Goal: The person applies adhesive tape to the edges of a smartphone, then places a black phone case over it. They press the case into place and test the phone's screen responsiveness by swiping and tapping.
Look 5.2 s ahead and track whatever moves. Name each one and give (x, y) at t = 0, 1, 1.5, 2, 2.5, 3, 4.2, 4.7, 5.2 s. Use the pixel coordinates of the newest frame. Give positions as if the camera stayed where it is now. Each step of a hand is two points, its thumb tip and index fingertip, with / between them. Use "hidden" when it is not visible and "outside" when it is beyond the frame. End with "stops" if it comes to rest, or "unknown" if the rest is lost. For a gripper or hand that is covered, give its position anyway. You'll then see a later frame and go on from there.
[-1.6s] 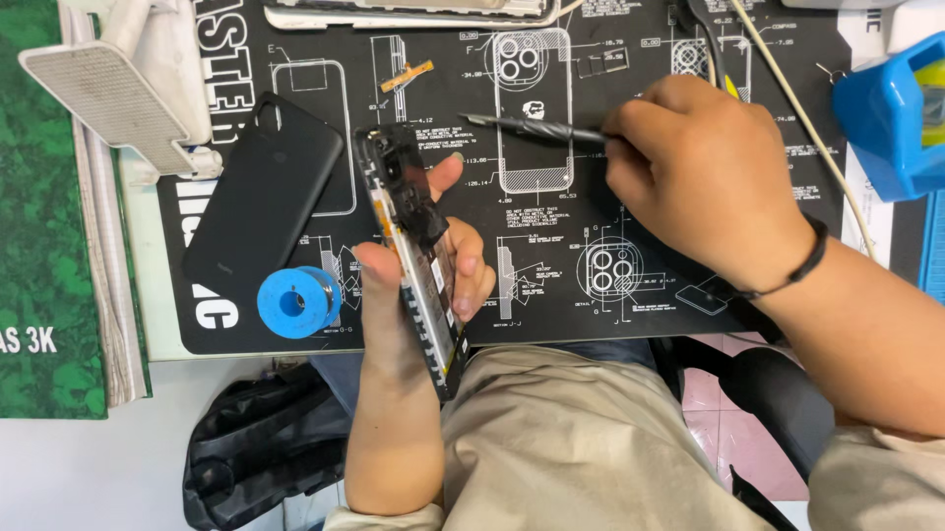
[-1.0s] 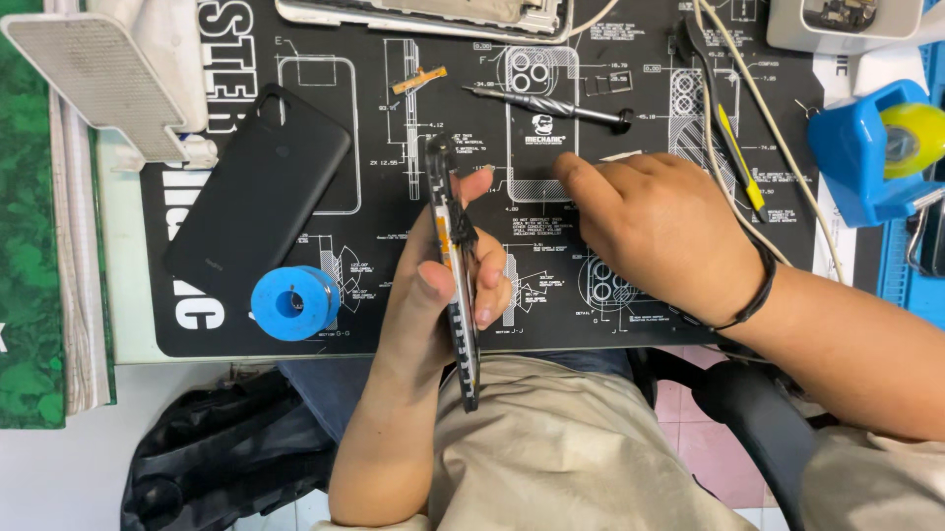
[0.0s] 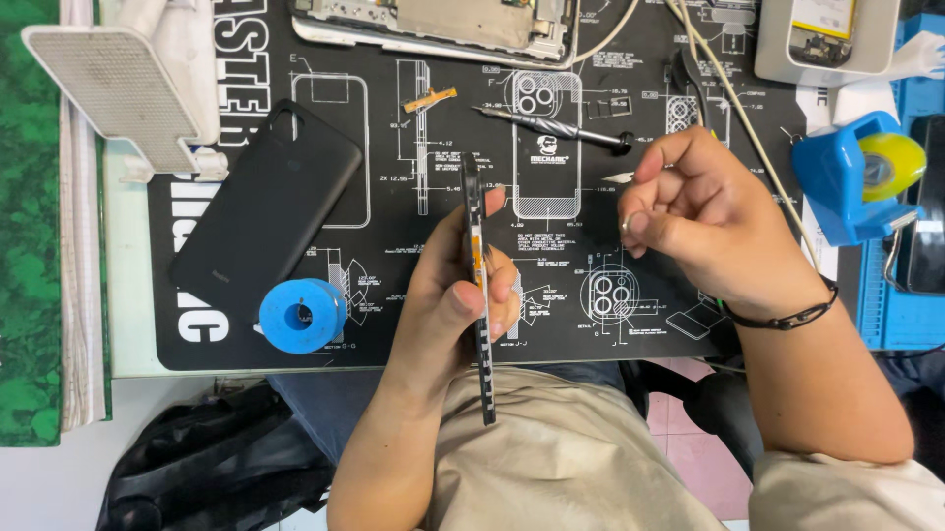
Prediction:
black smartphone: (478, 283) (539, 270) (541, 275) (541, 274) (543, 275) (543, 269) (556, 271) stops
left hand: (458, 302)/(498, 197) (563, 301)/(524, 192) (572, 301)/(531, 189) (572, 296)/(532, 192) (561, 295)/(536, 190) (559, 286)/(536, 189) (577, 291)/(559, 191) (580, 289)/(565, 200) (577, 282)/(568, 200)
right hand: (644, 223)/(649, 177) (596, 258)/(650, 195) (598, 258)/(665, 197) (594, 259)/(678, 197) (595, 260)/(678, 188) (593, 268)/(688, 194) (610, 249)/(665, 199) (616, 245)/(667, 201) (613, 241)/(658, 200)

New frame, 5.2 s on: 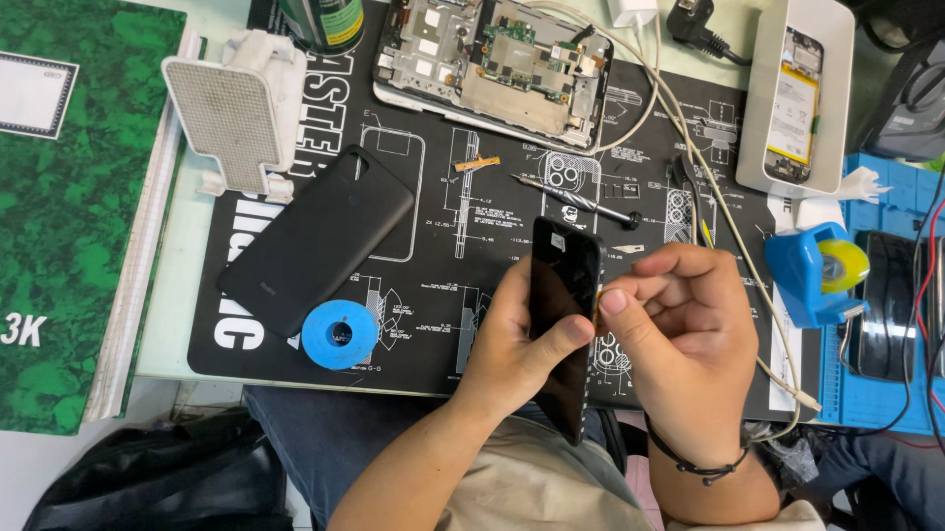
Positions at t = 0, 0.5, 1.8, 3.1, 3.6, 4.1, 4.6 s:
left hand: (584, 327)/(568, 263) (584, 320)/(578, 268) (572, 323)/(586, 280) (602, 363)/(566, 237) stops
right hand: (613, 295)/(648, 265) (606, 294)/(641, 261) (587, 309)/(605, 270) (597, 294)/(611, 266) (602, 292)/(633, 265) stops

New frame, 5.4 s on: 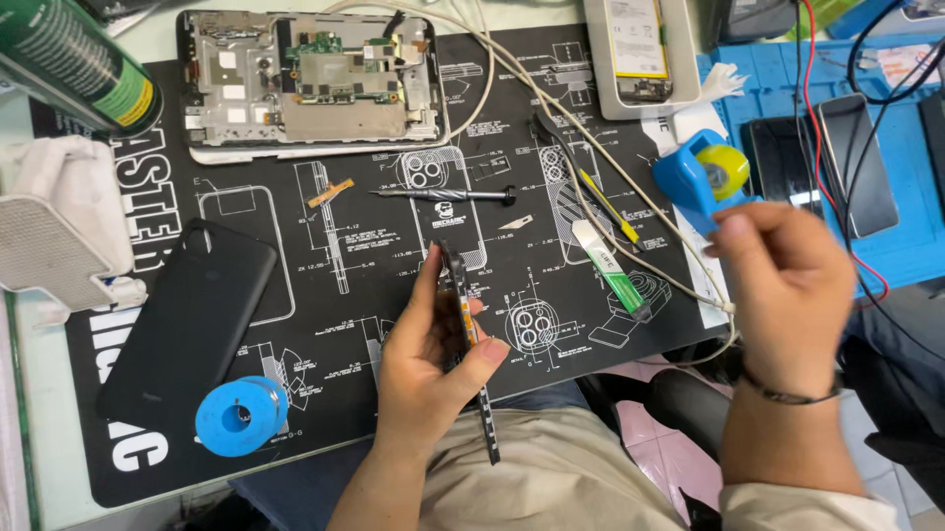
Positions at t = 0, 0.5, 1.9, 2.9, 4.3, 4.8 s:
black smartphone: (467, 342) (453, 349) (477, 322) stops
blue tape dispenser: (703, 178) (690, 190) (523, 328) stops
left hand: (499, 347)/(437, 253) (474, 332)/(421, 245) (502, 305)/(430, 222) (497, 307)/(427, 224) (498, 313)/(428, 227) (499, 318)/(430, 231)
right hand: (723, 221)/(718, 229) (707, 242)/(740, 209) (564, 341)/(564, 343) (569, 356)/(568, 354) (569, 355)/(568, 350) (566, 353)/(568, 346)

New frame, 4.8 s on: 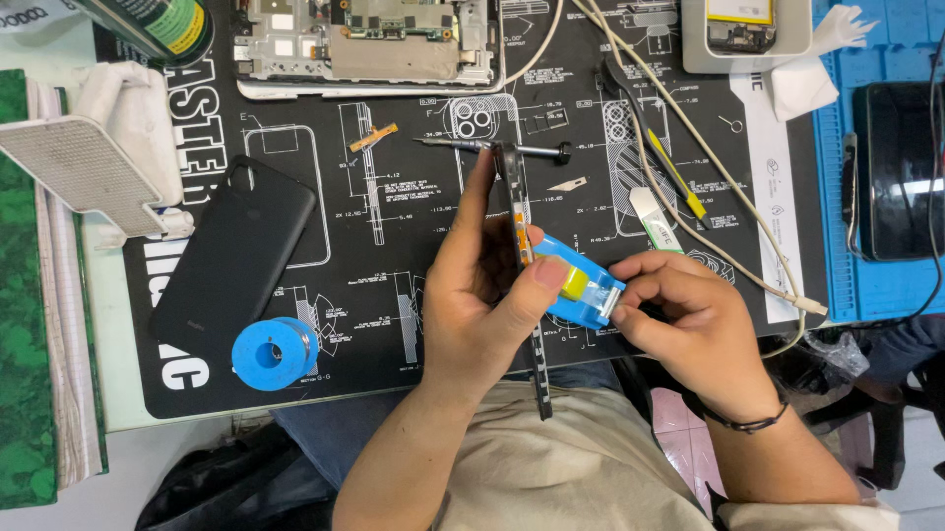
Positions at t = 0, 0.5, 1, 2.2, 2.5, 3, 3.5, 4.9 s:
black smartphone: (526, 276) (496, 279) (492, 287) (492, 301) stops
blue tape dispenser: (577, 286) (574, 282) (787, 164) (789, 156) stops
left hand: (554, 268)/(490, 161) (514, 254)/(466, 164) (516, 275)/(455, 180) (517, 293)/(467, 192) (517, 296)/(470, 194) (520, 298)/(478, 195) (523, 304)/(482, 195) (544, 314)/(479, 193)
right hand: (619, 315)/(624, 308) (583, 339)/(641, 255) (782, 232)/(889, 197) (548, 277)/(542, 267) (540, 268)/(540, 263) (545, 264)/(533, 199) (554, 247)/(544, 197) (528, 259)/(542, 174)

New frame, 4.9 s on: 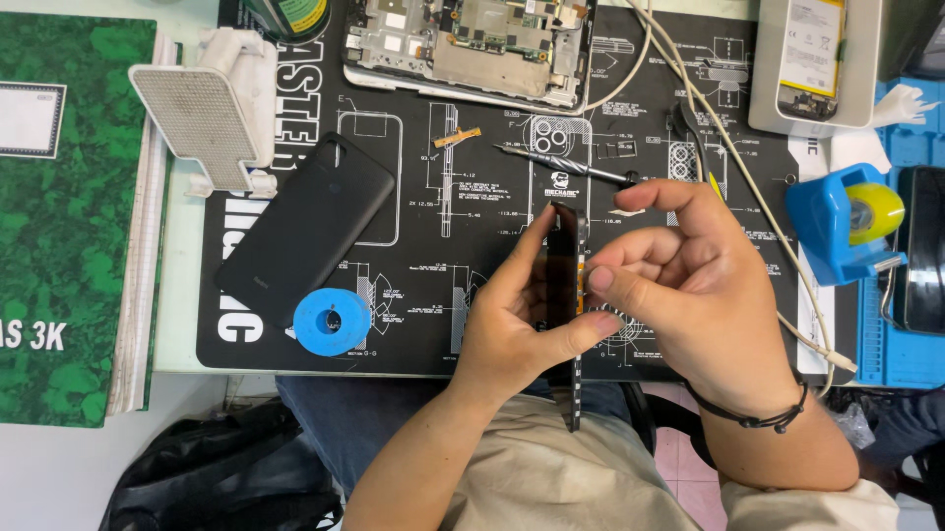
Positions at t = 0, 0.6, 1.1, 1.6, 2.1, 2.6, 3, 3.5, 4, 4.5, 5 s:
black smartphone: (565, 311) (570, 312) (572, 313) (571, 314) (573, 313) (577, 313) (577, 314) (578, 313) (574, 310) (594, 260) (585, 278)
left hand: (609, 330)/(556, 212) (613, 329)/(563, 212) (615, 341)/(570, 215) (614, 336)/(565, 217) (613, 333)/(565, 215) (620, 332)/(567, 210) (621, 332)/(569, 211) (620, 336)/(566, 215) (622, 319)/(562, 209) (590, 300)/(509, 194) (615, 319)/(596, 261)
right hand: (605, 276)/(628, 202) (603, 275)/(633, 205) (601, 279)/(628, 197) (595, 280)/(650, 175) (599, 275)/(644, 170) (619, 269)/(648, 183) (606, 269)/(646, 181) (611, 272)/(655, 183) (620, 276)/(645, 208) (617, 319)/(629, 268) (643, 290)/(628, 283)

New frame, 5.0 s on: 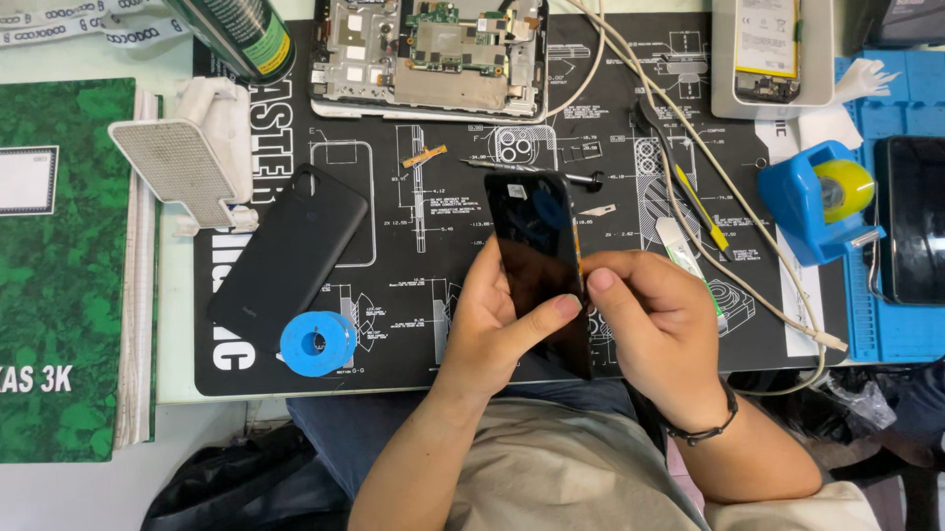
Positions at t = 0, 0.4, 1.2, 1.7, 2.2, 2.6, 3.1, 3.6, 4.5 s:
black smartphone: (540, 271) (541, 271) (558, 258) (549, 258) (565, 243) (571, 246) (578, 249) (557, 256) (571, 258)
left hand: (570, 307)/(549, 254) (570, 308)/(547, 249) (576, 320)/(541, 210) (584, 344)/(545, 218) (593, 355)/(530, 196) (581, 345)/(537, 202) (586, 341)/(541, 206) (614, 361)/(554, 223) (611, 357)/(540, 214)
right hand: (596, 277)/(584, 273) (591, 273)/(587, 275) (602, 272)/(598, 251) (578, 313)/(603, 246) (608, 263)/(612, 220) (597, 300)/(605, 229) (640, 255)/(624, 242) (631, 249)/(615, 261) (640, 253)/(625, 260)

